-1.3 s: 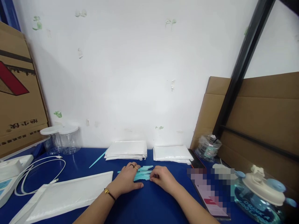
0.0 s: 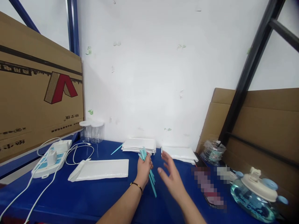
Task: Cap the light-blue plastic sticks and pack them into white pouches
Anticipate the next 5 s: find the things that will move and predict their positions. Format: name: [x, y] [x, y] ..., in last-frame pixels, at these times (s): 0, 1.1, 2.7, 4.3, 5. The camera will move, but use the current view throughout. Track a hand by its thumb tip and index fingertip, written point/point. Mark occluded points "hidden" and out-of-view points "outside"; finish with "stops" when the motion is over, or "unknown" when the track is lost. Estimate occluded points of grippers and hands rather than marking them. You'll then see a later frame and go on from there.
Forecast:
bunch of light-blue sticks: [148, 168] [162, 182] [172, 166] [163, 145] [174, 127]
white bubble pouch: [100, 169] [100, 169] hidden [151, 156] [158, 153]
left hand: [151, 152]/[149, 157] [168, 194]/[166, 197] unknown
right hand: [157, 169]/[161, 153] [159, 172]/[159, 181] [170, 152]/[169, 160] [154, 139]/[152, 138] [163, 124]/[165, 131]

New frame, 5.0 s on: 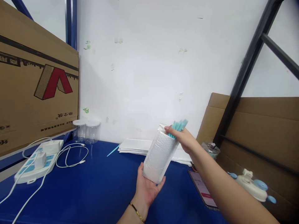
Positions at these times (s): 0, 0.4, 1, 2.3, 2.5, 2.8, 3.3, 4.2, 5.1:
white bubble pouch: [160, 156] [162, 155] [162, 154] [160, 151] [159, 152] [172, 149] stops
white bubble pouch: [135, 145] [135, 145] [135, 145] [135, 145] [135, 145] [135, 145] [136, 144] [146, 164] [124, 143]
left hand: [144, 162]/[150, 163] [147, 163]/[153, 164] [153, 166]/[156, 168] [147, 154]/[144, 164] [147, 155]/[146, 162] [149, 160]/[149, 162] [144, 157]/[144, 159] [144, 148]/[135, 143] [139, 138]/[131, 122]
right hand: [166, 126]/[168, 133] [166, 127]/[166, 134] [178, 130]/[170, 123] [174, 136]/[175, 141] [174, 138]/[175, 143] [183, 141]/[183, 146] [149, 151]/[146, 145] [165, 193]/[161, 162] [166, 169]/[162, 162]

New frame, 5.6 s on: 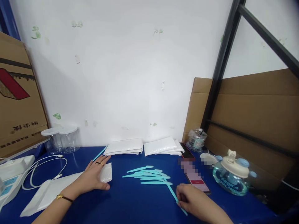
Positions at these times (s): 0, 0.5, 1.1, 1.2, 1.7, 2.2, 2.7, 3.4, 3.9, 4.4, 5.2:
light-blue plastic stick: [177, 198] [179, 200] [156, 182] stops
light-blue plastic stick: hidden hidden hidden hidden hidden [143, 169] [143, 169] [140, 162] hidden hidden hidden
light-blue plastic stick: hidden hidden hidden hidden hidden hidden [147, 175] [147, 175] [145, 172] [142, 165] hidden
light-blue plastic stick: hidden hidden hidden hidden hidden hidden hidden [149, 178] [149, 178] [148, 178] [139, 167]
left hand: [109, 184]/[111, 157] [149, 181]/[152, 167] [133, 169]/[134, 167] [133, 169]/[133, 169] [138, 163]/[138, 165] [140, 165]/[139, 163] [135, 164]/[134, 165] [132, 164]/[132, 165] [137, 170]/[137, 172] [135, 168]/[134, 168] [130, 176]/[130, 172]
right hand: [183, 205]/[181, 204] [200, 212]/[191, 208] [154, 165]/[152, 167] [150, 162]/[149, 164] [148, 163]/[148, 165] [156, 165]/[156, 164] [158, 164]/[159, 164] [160, 165]/[160, 165] [157, 173]/[157, 172] [159, 177]/[159, 174] [160, 163]/[160, 163]

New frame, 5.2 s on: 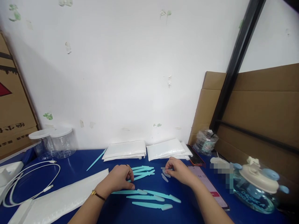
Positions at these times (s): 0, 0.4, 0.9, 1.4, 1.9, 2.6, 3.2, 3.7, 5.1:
light-blue plastic stick: [152, 205] [152, 205] [152, 205] [152, 205] [152, 205] [152, 205] [153, 199] [142, 186] [143, 200]
light-blue plastic stick: [163, 195] [163, 195] [163, 195] [154, 184] [146, 178] hidden hidden hidden hidden
light-blue plastic stick: [145, 197] [145, 197] [145, 197] [145, 197] [145, 197] [147, 181] hidden hidden hidden
light-blue plastic stick: [130, 192] [144, 180] [142, 177] hidden hidden hidden hidden hidden hidden
clear plastic cap: hidden hidden hidden hidden hidden [167, 208] [166, 199] [163, 168] hidden
left hand: [133, 188]/[132, 183] [140, 181]/[138, 181] [139, 175]/[137, 172] [149, 186]/[148, 187] [138, 178]/[139, 177] [139, 180]/[138, 179] [146, 200]/[144, 199] [138, 176]/[136, 179] [142, 188]/[142, 186]
right hand: [167, 171]/[167, 171] [150, 180]/[153, 182] [165, 178]/[167, 175] [165, 188]/[165, 186] [165, 177]/[165, 176] [167, 178]/[167, 178] [169, 205]/[168, 199] [164, 169]/[163, 172] [157, 192]/[158, 188]

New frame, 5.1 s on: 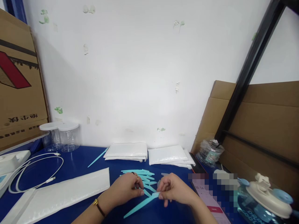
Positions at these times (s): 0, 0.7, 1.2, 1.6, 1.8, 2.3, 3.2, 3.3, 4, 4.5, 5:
light-blue plastic stick: hidden [148, 188] [147, 187] [149, 193] [151, 216] stops
light-blue plastic stick: hidden hidden hidden hidden hidden [145, 188] [147, 191] [148, 194] [146, 198] stops
light-blue plastic stick: hidden hidden hidden hidden hidden hidden hidden hidden [146, 184] [146, 184] [144, 192]
clear plastic cap: [156, 195] [158, 204] stops
clear plastic cap: hidden hidden [158, 185] [157, 193] outside stops
clear plastic cap: hidden hidden hidden hidden hidden hidden [156, 192] [155, 194] [161, 199] stops
clear plastic cap: hidden hidden hidden hidden hidden hidden hidden hidden [159, 183] [156, 183] [157, 193]
left hand: [142, 192]/[142, 190] [137, 185]/[136, 185] [138, 184]/[137, 185] [142, 196]/[141, 195] [139, 191]/[141, 186] [137, 186]/[136, 187] [139, 191]/[137, 191] [139, 193]/[138, 194] [140, 181]/[137, 186] [138, 181]/[136, 185] [137, 184]/[138, 184]
right hand: [158, 199]/[158, 194] [171, 186]/[169, 186] [160, 184]/[159, 188] [159, 192]/[158, 195] [166, 180]/[166, 184] [168, 185]/[164, 182] [161, 192]/[158, 195] [161, 194]/[158, 197] [163, 184]/[162, 184] [161, 184]/[160, 185] [166, 180]/[165, 182]

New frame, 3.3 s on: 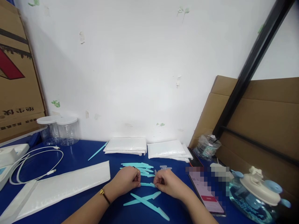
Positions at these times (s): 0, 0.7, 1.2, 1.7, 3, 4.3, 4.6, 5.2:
light-blue plastic stick: hidden [145, 176] [146, 176] [144, 183] stops
clear plastic cap: [155, 185] [159, 190] stops
clear plastic cap: hidden [159, 175] [155, 175] [156, 184] stops
clear plastic cap: hidden hidden hidden [162, 170] [154, 176] [153, 180] stops
clear plastic cap: hidden hidden hidden hidden hidden [162, 171] [158, 174] [154, 177]
left hand: [139, 184]/[138, 185] [140, 174]/[136, 178] [138, 173]/[136, 177] [137, 176]/[138, 176] [137, 174]/[136, 176] [136, 171]/[136, 171] [137, 173]/[137, 173] [140, 175]/[140, 177]
right hand: [160, 185]/[156, 188] [162, 176]/[161, 176] [160, 176]/[159, 177] [165, 173]/[163, 175] [158, 175]/[156, 178] [167, 174]/[164, 173] [161, 178]/[160, 176] [158, 178]/[156, 178]

